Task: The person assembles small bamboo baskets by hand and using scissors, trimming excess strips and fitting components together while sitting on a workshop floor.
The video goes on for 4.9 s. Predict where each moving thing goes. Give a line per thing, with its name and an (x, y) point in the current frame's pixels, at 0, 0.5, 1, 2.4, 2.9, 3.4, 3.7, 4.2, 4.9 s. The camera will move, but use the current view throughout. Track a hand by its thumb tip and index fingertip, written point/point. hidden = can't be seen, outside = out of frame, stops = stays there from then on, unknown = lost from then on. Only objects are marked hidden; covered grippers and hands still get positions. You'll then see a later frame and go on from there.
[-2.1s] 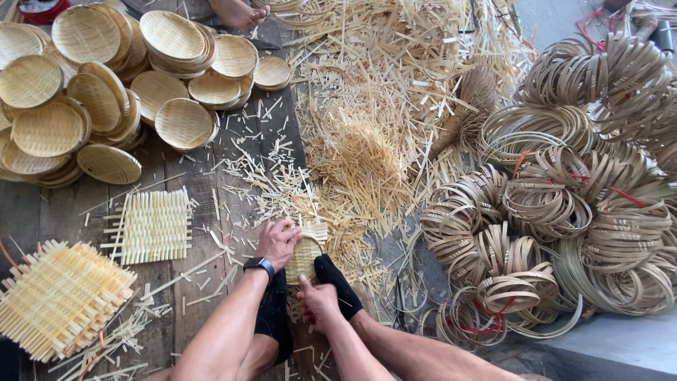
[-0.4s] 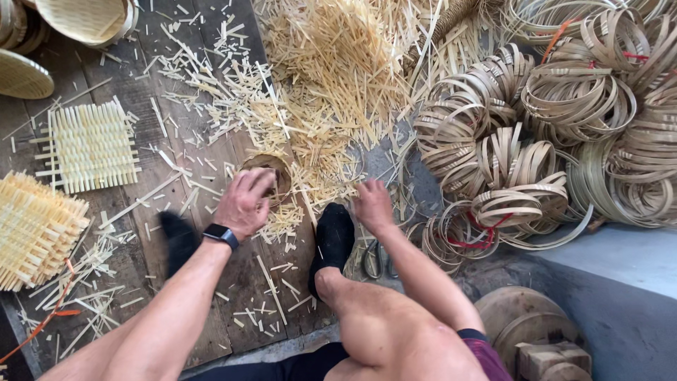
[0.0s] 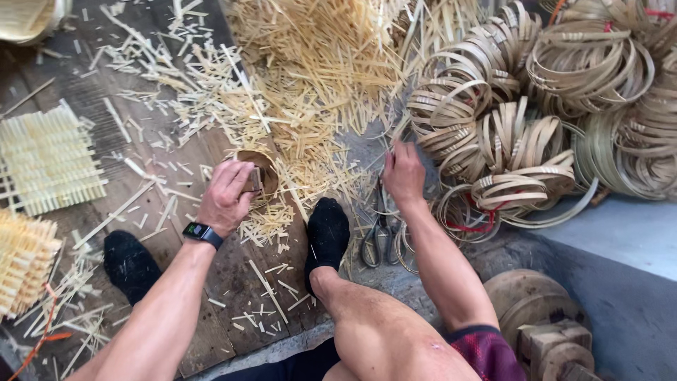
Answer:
metal scissors: (381, 228) (384, 219) (381, 261) (306, 166) (304, 165) (301, 166) (309, 161) (308, 167) (300, 167)
left hand: (249, 191)/(253, 162) (268, 185)/(246, 158) (268, 180)/(242, 163) (277, 186)/(261, 160) (274, 188)/(257, 166) (270, 194)/(260, 168) (268, 195)/(255, 170) (262, 193)/(238, 168) (263, 195)/(254, 168)
right hand: (386, 160)/(389, 155) (371, 244)/(388, 235) (380, 254)/(397, 254) (330, 181)/(345, 160) (330, 176)/(345, 162) (331, 167)/(340, 160) (327, 174)/(345, 157) (328, 177)/(347, 161) (326, 175)/(335, 161)

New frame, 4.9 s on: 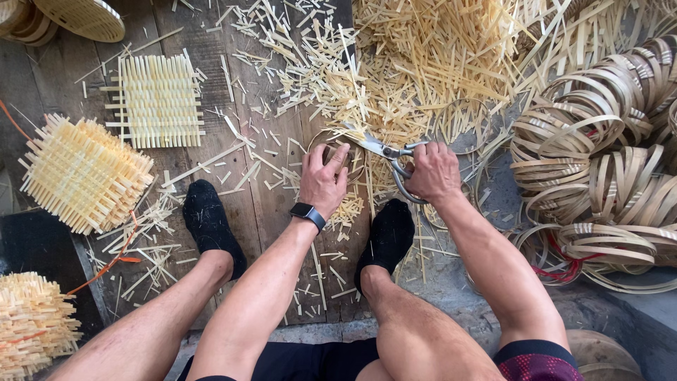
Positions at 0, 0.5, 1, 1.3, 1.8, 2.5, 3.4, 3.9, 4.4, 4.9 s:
metal scissors: (388, 152) (397, 150) (403, 153) (388, 152) (407, 121) (406, 128) stops
small round bamboo basket: (334, 155) (335, 153) (338, 155) (336, 159) (339, 162) (345, 167) (326, 172) outside outside outside
round wooden mold with block handle: (334, 157) (336, 156) (338, 158) (336, 161) (339, 165) (345, 160) (338, 183) (367, 174) (322, 175) (325, 164)
left hand: (345, 170)/(346, 142) (340, 170)/(334, 141) (343, 178)/(343, 148) (335, 174)/(352, 157) (321, 151)/(314, 139) (319, 156)/(325, 160) (319, 157)/(326, 153) outside/(56, 27) (312, 157)/(306, 150) (166, 126)/(160, 151)
right hand: (410, 167)/(423, 154) (418, 159)/(433, 161) (417, 166)/(434, 160) (410, 158)/(424, 155) (396, 157)/(411, 139) (369, 173)/(369, 175) (335, 185)/(351, 172) (381, 171)/(374, 175) (351, 151)/(341, 159) (344, 176)/(345, 180)

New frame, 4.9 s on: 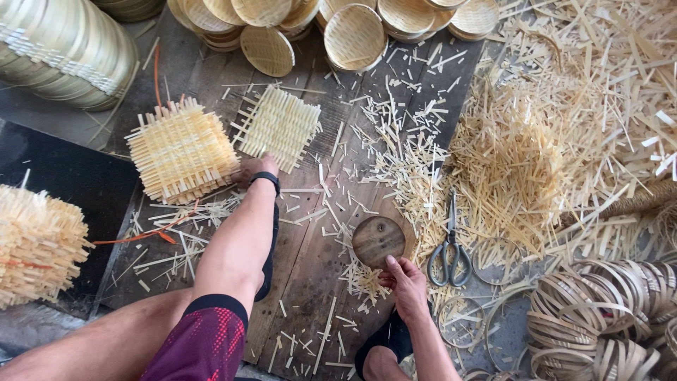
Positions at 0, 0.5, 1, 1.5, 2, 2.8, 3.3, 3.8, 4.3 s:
woven bamboo mat piece: (278, 128) (390, 238) (392, 239) (402, 245) stops
thin bamboo ring: hidden hidden hidden hidden (468, 265) (424, 254) (407, 256) (405, 249) (406, 248)
left hand: (269, 154)/(250, 169) (352, 228)/(346, 212) (359, 232)/(353, 216) (363, 227)/(343, 202) (416, 225)/(406, 219) (406, 196)/(416, 227) (410, 209)/(405, 225) (400, 202)/(394, 216) (393, 201)/(388, 217)
right hand: (392, 258)/(389, 262) (442, 257)/(420, 253) (404, 256)/(406, 249) (512, 271)/(540, 265) (510, 284)/(508, 279) (450, 231)/(448, 226) (458, 232)/(444, 249) (458, 221)/(447, 250) (456, 225)/(451, 252)

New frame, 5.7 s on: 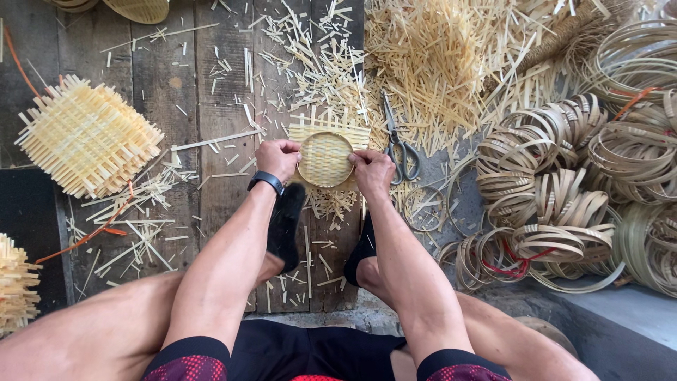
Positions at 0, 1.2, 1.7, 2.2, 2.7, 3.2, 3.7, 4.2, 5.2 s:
metal scissors: (395, 141) (395, 141) (395, 141) (395, 141) (395, 141) (395, 141) (395, 141) (392, 144) (386, 155)
round wooden mold with block handle: hidden hidden hidden hidden hidden hidden (320, 141) (332, 158) (344, 155)
woven bamboo mat piece: (327, 153) (336, 152) (345, 158) (343, 155) (335, 162) (328, 157) (337, 137) (346, 147) (353, 143)
thin bamboo ring: (326, 159) (332, 156) (338, 160) (336, 159) (333, 164) (326, 158) (327, 138) (333, 157) (342, 152)
left hand: (299, 154)/(299, 147) (309, 146)/(309, 137) (334, 130)/(334, 134) (333, 130)/(332, 133) (330, 140)/(328, 141) (308, 138)/(306, 144) (327, 154)/(328, 145) (321, 165)/(346, 144) (346, 166)/(344, 143)
right hand: (352, 156)/(357, 151) (333, 173)/(330, 193) (328, 182)/(322, 192) (326, 183)/(323, 193) (350, 147)/(358, 162) (460, 105)/(462, 116) (450, 187)/(454, 191) (393, 179)/(403, 166) (390, 175)/(406, 169)

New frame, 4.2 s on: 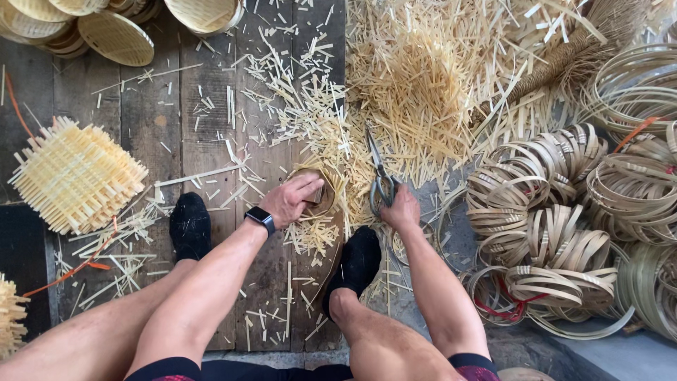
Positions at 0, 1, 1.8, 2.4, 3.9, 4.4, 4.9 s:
metal scissors: (380, 175) (365, 193) (367, 192) (371, 191) (361, 188) (360, 191) (402, 169)
round wooden mold with block handle: (313, 192) (325, 188) (327, 193) (316, 190) (319, 196) stops
left hand: (303, 198)/(326, 178) (328, 200)/(325, 177) (333, 207)/(331, 180) (321, 212)/(327, 180) (306, 200)/(328, 190) (321, 209)/(332, 199) (305, 187)/(297, 178)
right hand: (385, 208)/(397, 193) (377, 207)/(395, 201) (383, 207)/(399, 197) (391, 198)/(403, 197) (377, 205)/(393, 190) (373, 207)/(394, 195) (377, 195)/(389, 185)

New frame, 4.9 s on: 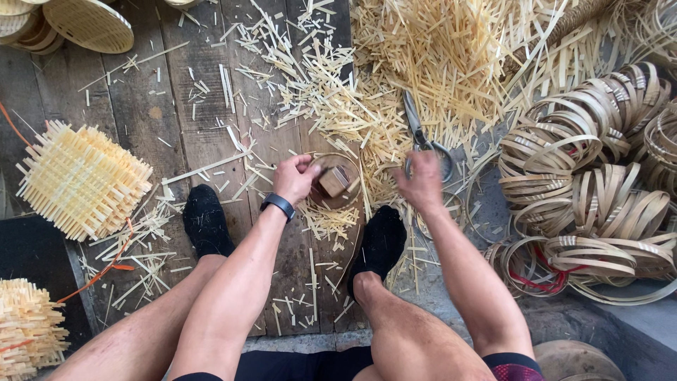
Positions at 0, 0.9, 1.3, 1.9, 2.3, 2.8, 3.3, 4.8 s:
round wooden mold with block handle: (334, 181) (339, 182) (336, 170) (346, 177) (338, 182) (356, 184) (323, 177) (320, 168)
woven bamboo mat piece: (332, 181) (339, 185) (337, 175) (339, 165) (330, 171) outside outside outside
thin bamboo ring: (332, 181) (339, 185) (337, 175) (339, 165) (330, 171) outside outside outside
woven bamboo mat piece: (83, 179) (83, 179) (83, 179) (83, 179) (83, 179) (83, 179) (83, 179) (38, 133)
left hand: (317, 168)/(308, 158) (321, 188)/(325, 187) (320, 183)/(316, 174) (337, 173)/(326, 160) (305, 157)/(316, 154) (162, 64)/(211, 75) (307, 163)/(304, 155) (76, 111)/(74, 114)
right hand: (394, 170)/(407, 158) (357, 184)/(360, 190) (354, 188)/(354, 192) (340, 182)/(353, 176) (348, 186)/(346, 183) (370, 183)/(367, 189) (340, 171)/(336, 163) (372, 167)/(360, 168)

